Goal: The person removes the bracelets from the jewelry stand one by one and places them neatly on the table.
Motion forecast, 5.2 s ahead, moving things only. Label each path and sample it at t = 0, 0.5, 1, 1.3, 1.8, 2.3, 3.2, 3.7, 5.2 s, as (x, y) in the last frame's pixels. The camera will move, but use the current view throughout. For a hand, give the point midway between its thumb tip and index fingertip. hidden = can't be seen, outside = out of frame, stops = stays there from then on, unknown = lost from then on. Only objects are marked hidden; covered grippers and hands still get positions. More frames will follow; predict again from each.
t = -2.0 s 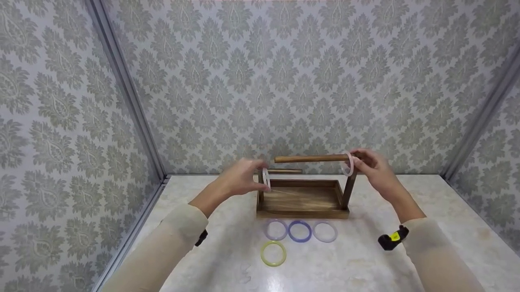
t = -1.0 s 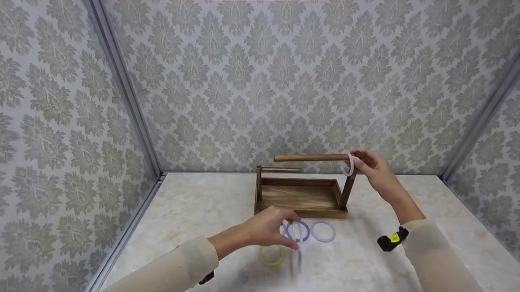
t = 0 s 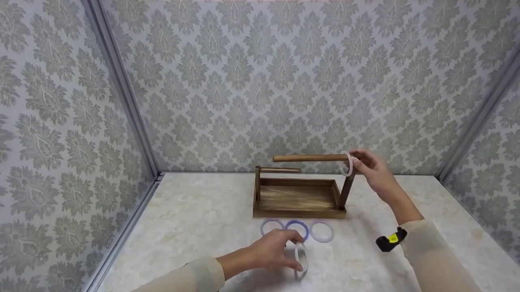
left hand: (299, 252) (299, 252) (294, 252) (293, 253) (293, 254) (293, 253) (298, 242) (309, 225) (350, 157)

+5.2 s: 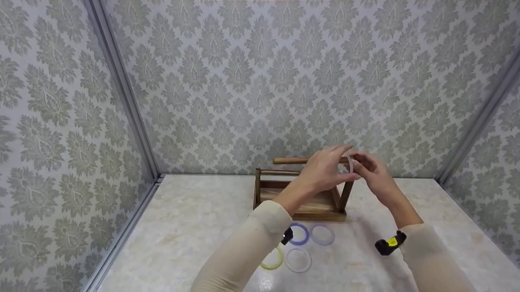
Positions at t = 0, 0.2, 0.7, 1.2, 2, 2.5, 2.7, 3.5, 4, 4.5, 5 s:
pale pink bracelet: (349, 166) (349, 166) (349, 167) (349, 166) (350, 166) (350, 166) (349, 165) (326, 166) (308, 164) (291, 163) (276, 163)
left hand: (350, 160) (349, 156) (347, 162) (346, 164) (346, 164) (347, 164) (346, 163) (324, 162) (308, 161) (291, 160) (277, 161)

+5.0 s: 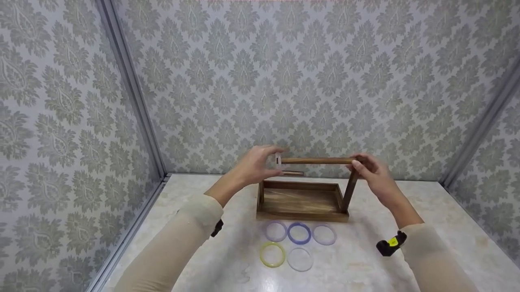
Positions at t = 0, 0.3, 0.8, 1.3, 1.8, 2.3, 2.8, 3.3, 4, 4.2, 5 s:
pale pink bracelet: (279, 163) (272, 164) (269, 174) (280, 191) (306, 219) (325, 236) (332, 251) (333, 255) (330, 258) (329, 259) (325, 258)
left hand: (280, 161) (274, 162) (271, 170) (281, 190) (305, 219) (325, 235) (332, 246) (332, 251) (330, 251) (326, 251) (320, 254)

